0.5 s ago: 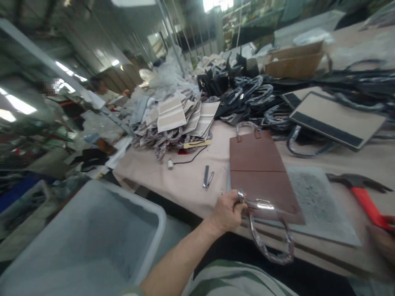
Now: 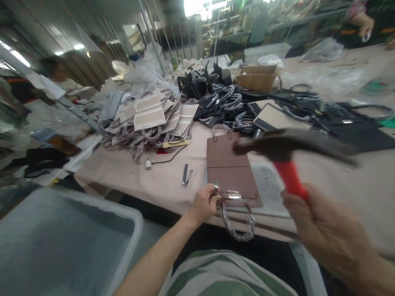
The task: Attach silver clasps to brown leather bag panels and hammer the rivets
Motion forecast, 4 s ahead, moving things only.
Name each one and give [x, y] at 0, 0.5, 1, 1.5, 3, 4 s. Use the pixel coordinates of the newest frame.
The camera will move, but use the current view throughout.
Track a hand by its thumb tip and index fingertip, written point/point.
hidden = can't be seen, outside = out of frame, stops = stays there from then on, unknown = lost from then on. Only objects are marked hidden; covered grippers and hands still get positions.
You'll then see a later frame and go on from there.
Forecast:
red and black claw hammer: [296, 189] [252, 202] [307, 199] [314, 201] stops
silver two-prong punch: [216, 190] [216, 191] [214, 189] [206, 191] [239, 193] [239, 192]
left hand: [216, 196]/[220, 193] [215, 196]/[219, 195] [217, 197]/[219, 194] [214, 195]/[214, 193] [247, 194]/[247, 192] [245, 193]/[248, 190]
right hand: [279, 195]/[285, 207] [261, 209]/[270, 218] [301, 198]/[303, 208] [255, 204]/[252, 191] [246, 203]/[250, 196] [248, 201]/[251, 195]

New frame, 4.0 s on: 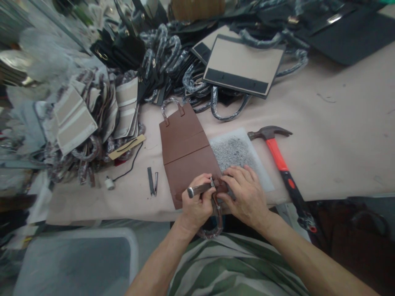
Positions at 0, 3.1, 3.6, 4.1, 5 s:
brown leather bag panel with handles: [187, 155] hidden [177, 162] stops
silver two-prong punch: [201, 189] hidden [154, 183] [128, 185] [118, 192]

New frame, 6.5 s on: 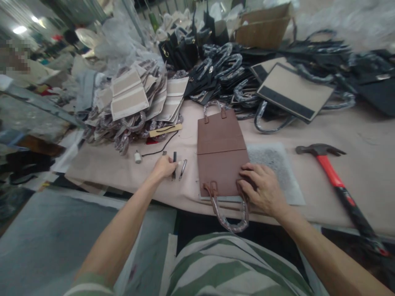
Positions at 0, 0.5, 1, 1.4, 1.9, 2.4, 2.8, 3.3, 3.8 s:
flat dark metal chisel: [175, 162] [209, 171] [212, 180] [213, 183] [214, 184] [208, 185] [211, 182] [212, 185] [215, 184]
left hand: [177, 165]/[175, 165] [215, 172]/[207, 164] [219, 182]/[218, 179] [220, 185]/[219, 182] [221, 186]/[221, 183] [219, 182]/[215, 183] [219, 183]/[218, 180] [221, 186]/[219, 182] [223, 185]/[222, 182]

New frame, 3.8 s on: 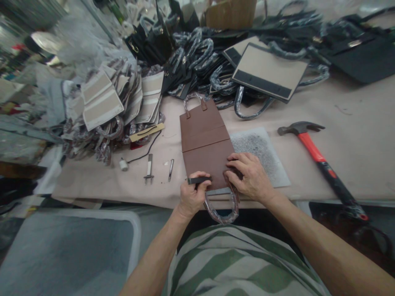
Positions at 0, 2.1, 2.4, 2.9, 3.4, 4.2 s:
red and black claw hammer: [321, 162] [249, 186] [295, 160] [305, 165] stops
flat dark metal chisel: [199, 180] [207, 178] [208, 177] [204, 179] [207, 187] [207, 179]
right hand: [228, 171]/[226, 167] [264, 197]/[274, 206] [290, 165]/[299, 178] [241, 168]/[238, 157] [229, 172]/[224, 163] [229, 173]/[225, 162]

